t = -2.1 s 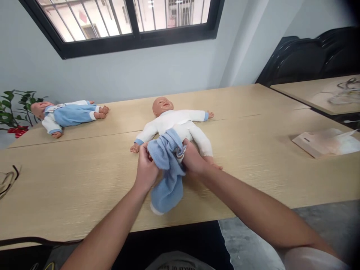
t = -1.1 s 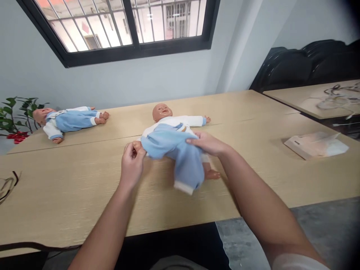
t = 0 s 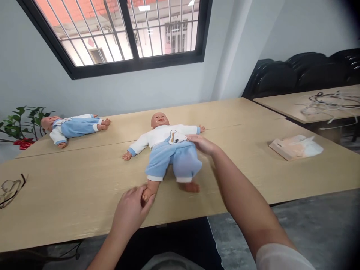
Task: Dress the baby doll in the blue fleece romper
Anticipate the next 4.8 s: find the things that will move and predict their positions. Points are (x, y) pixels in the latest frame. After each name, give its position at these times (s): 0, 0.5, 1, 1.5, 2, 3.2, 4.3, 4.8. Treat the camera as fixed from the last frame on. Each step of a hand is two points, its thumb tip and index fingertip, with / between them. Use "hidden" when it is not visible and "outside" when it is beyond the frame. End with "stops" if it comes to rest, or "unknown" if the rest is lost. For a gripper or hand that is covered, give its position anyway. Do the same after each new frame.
left hand: (152, 195)/(150, 193) (174, 152)/(172, 128) (169, 131)/(171, 127) (166, 128)/(172, 134) (169, 129)/(173, 130) (178, 140)/(185, 137) unknown
right hand: (187, 136)/(182, 136) (176, 144)/(174, 138) (177, 140)/(180, 139) (175, 144)/(173, 140) (173, 147)/(171, 140) (182, 142)/(180, 140) (187, 145)/(188, 149) (181, 141)/(184, 139)

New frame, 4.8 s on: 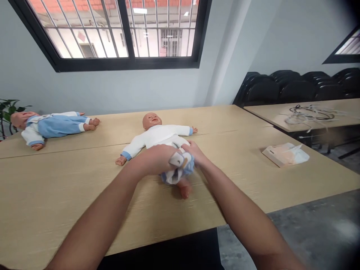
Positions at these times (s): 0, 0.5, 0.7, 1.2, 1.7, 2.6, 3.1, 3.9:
baby doll in white top: (162, 143) (162, 142) (162, 142) (162, 142) (163, 141) (167, 142) stops
blue fleece romper: hidden (177, 158) (180, 156) (179, 156) (178, 152) (183, 149) (183, 152) (182, 156)

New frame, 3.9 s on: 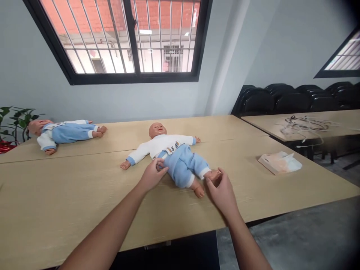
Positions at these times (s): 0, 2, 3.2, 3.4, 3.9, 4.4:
baby doll in white top: (169, 151) (169, 158) (156, 161) (156, 161) (154, 162) (151, 165)
blue fleece romper: (181, 163) hidden (149, 174) (149, 174) (150, 171) (147, 172)
right hand: (207, 177)/(216, 169) (181, 214)/(186, 213) (166, 177)/(166, 175) (173, 175)/(173, 173) (179, 158)/(181, 156) (162, 175)/(161, 170)

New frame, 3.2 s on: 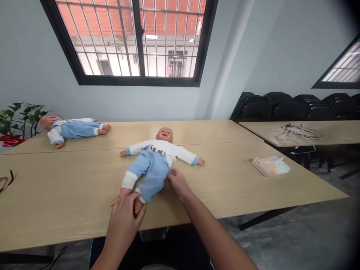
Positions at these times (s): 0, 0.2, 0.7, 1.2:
left hand: (145, 205)/(141, 196) (138, 205)/(134, 199) (126, 205)/(124, 201) (125, 198)/(129, 193)
right hand: (166, 172)/(166, 171) (172, 171)/(172, 170) (178, 156)/(180, 155) (162, 170)/(161, 166)

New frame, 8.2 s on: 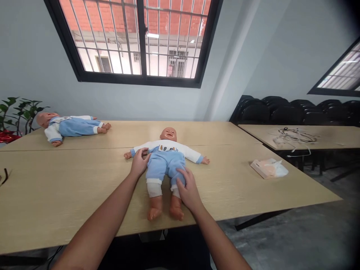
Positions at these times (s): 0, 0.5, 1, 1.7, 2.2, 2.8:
left hand: (151, 153)/(149, 149) (149, 149)/(149, 148) (149, 153)/(148, 148) (142, 149)/(143, 146) stops
right hand: (178, 178)/(176, 170) (178, 178)/(177, 170) (151, 139)/(148, 140) (153, 140)/(148, 138) (160, 144)/(151, 144) (143, 149)/(145, 150)

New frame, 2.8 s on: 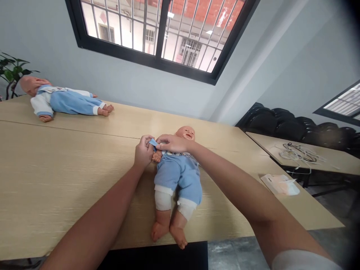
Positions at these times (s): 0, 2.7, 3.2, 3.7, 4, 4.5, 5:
left hand: (153, 142)/(153, 139) (155, 151)/(152, 156) (150, 145)/(148, 152) (149, 147)/(141, 155) (151, 150)/(144, 156) (150, 148)/(146, 149) (145, 150)/(142, 154)

